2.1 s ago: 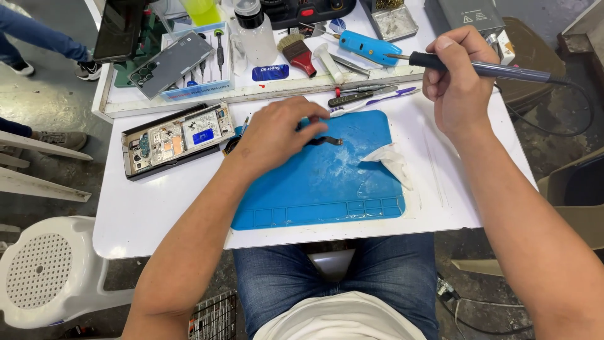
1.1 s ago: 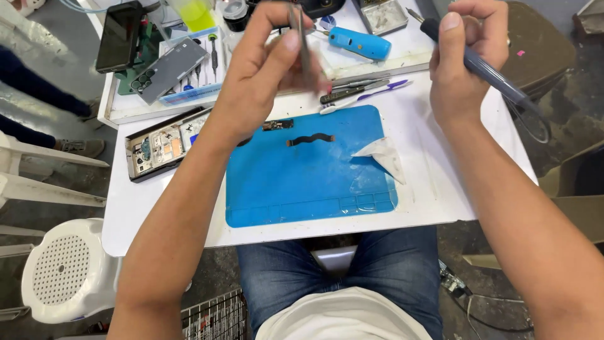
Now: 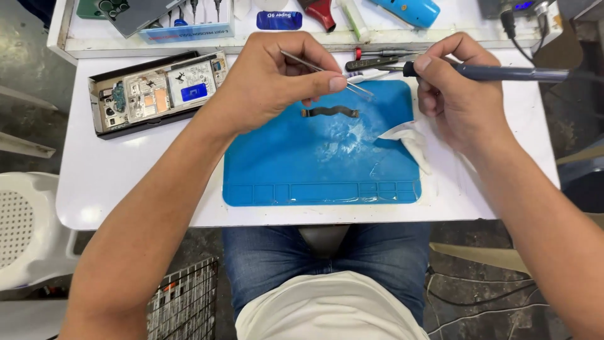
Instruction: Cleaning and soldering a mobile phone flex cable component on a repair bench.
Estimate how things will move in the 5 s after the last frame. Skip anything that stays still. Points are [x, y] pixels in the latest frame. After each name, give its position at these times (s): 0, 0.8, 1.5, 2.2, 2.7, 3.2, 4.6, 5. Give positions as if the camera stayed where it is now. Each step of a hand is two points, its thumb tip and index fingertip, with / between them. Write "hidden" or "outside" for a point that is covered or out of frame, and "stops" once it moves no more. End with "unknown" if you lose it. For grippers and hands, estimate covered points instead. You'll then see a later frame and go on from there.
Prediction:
grey soldering iron: [477, 72] [455, 96] [454, 92] [452, 93] [449, 93] [451, 93] [466, 78] [462, 95]
metal tweezers: [326, 74] [329, 85] [339, 90] [339, 91] [339, 90] [339, 90] [337, 87] [336, 92]
short wavy black flex cable: [330, 110] [342, 112] [348, 112] [349, 114] [350, 113] [349, 113] [349, 109] [349, 115]
left hand: [339, 83]/[334, 81] [342, 99]/[345, 91] [350, 105]/[350, 98] [349, 105]/[349, 101] [349, 105]/[350, 100] [349, 105]/[349, 101] [348, 104]/[343, 107] [344, 105]/[347, 102]
right hand: [415, 61]/[430, 67] [396, 86]/[412, 88] [390, 81]/[409, 95] [392, 86]/[408, 101] [391, 87]/[406, 102] [392, 88]/[408, 104] [414, 66]/[426, 80] [403, 80]/[423, 93]

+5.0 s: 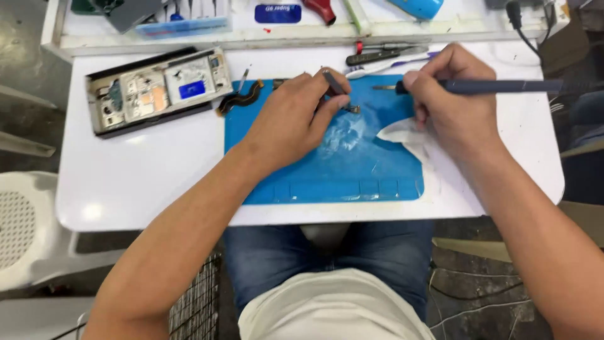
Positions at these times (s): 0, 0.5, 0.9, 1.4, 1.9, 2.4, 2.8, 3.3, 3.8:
grey soldering iron: [467, 87] [452, 92] [451, 89] [457, 86] [475, 79] [472, 77] [475, 73] [473, 74] [469, 75]
metal tweezers: [335, 86] [335, 87] [335, 85] [335, 85] [336, 85] [335, 83] [312, 49] [324, 63] [321, 129]
short wavy black flex cable: [349, 109] [352, 108] [351, 106] [351, 106] [352, 106] [351, 104] [334, 104] stops
left hand: [344, 99]/[346, 96] [344, 99]/[347, 92] [344, 99]/[346, 91] [345, 98]/[347, 91] [345, 97]/[347, 93] [345, 98]/[347, 93] [322, 74]/[310, 85] [328, 85]/[316, 84] [312, 72]/[322, 84]
right hand: [405, 72]/[426, 85] [393, 81]/[411, 97] [391, 80]/[408, 96] [399, 75]/[416, 95] [413, 61]/[424, 63] [409, 64]/[419, 68] [425, 51]/[432, 65] stops

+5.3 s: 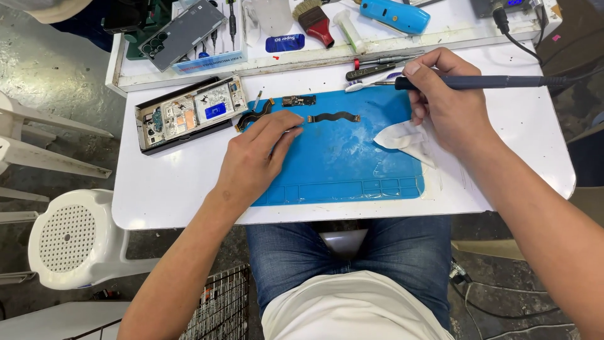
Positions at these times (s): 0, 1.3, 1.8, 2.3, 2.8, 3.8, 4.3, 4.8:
grey soldering iron: [461, 82] [465, 82] [464, 84] [435, 98] [433, 98] [430, 113] [432, 107] [428, 107]
metal tweezers: hidden hidden [310, 113] [323, 109] [326, 108] [325, 108] [327, 105] [331, 100]
short wavy black flex cable: [334, 116] [347, 138] [343, 142] stops
left hand: [297, 134]/[301, 121] [381, 184]/[383, 174] [316, 125]/[323, 116] [326, 117]/[333, 108] [329, 115]/[335, 108] [329, 117]/[331, 105] [334, 114]/[333, 106] [336, 109]/[336, 105]
right hand: [406, 67]/[412, 78] [408, 67]/[415, 79] [408, 66]/[415, 75] [371, 98]/[386, 106] [372, 95]/[389, 109] [368, 106]/[385, 118] stops

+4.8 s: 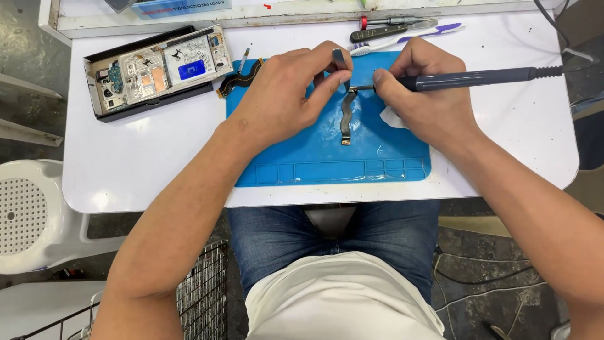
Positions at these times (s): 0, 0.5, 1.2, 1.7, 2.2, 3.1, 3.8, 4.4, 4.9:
grey soldering iron: [448, 80] [448, 81] [448, 79] [450, 78] [446, 79] [452, 75] [447, 76] [446, 76] [459, 68]
right hand: [376, 70]/[396, 85] [376, 69]/[394, 84] [378, 69]/[394, 85] [379, 67]/[396, 85] [378, 69]/[394, 85] [378, 67]/[395, 84] [377, 68]/[393, 84] [375, 68]/[393, 84] [390, 48]/[408, 49]

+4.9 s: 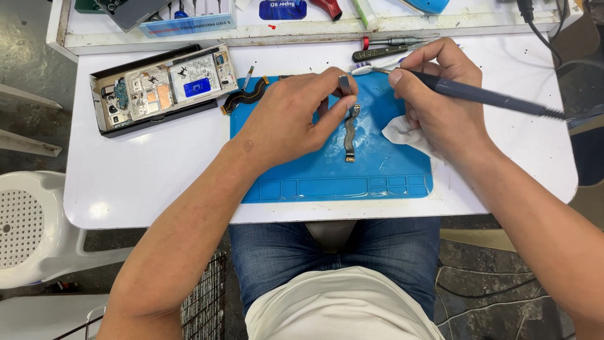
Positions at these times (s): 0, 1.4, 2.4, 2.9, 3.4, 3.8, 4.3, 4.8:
grey soldering iron: [460, 91] [448, 105] stops
right hand: [392, 71]/[409, 72] [379, 93]/[396, 106] stops

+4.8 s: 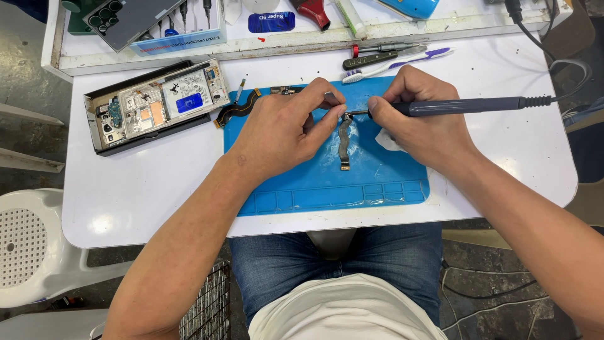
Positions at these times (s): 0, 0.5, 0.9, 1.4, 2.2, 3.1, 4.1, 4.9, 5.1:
grey soldering iron: [440, 107] [440, 106] [440, 106] [489, 74] [450, 115] [452, 106] [470, 101] [444, 114] [445, 110]
right hand: [369, 98]/[388, 113] [371, 97]/[388, 113] [370, 97]/[388, 113] [429, 50]/[433, 63] [387, 85]/[394, 79] [390, 75]/[392, 80] [396, 75]/[406, 73] [372, 100]/[382, 105] [370, 98]/[386, 105]

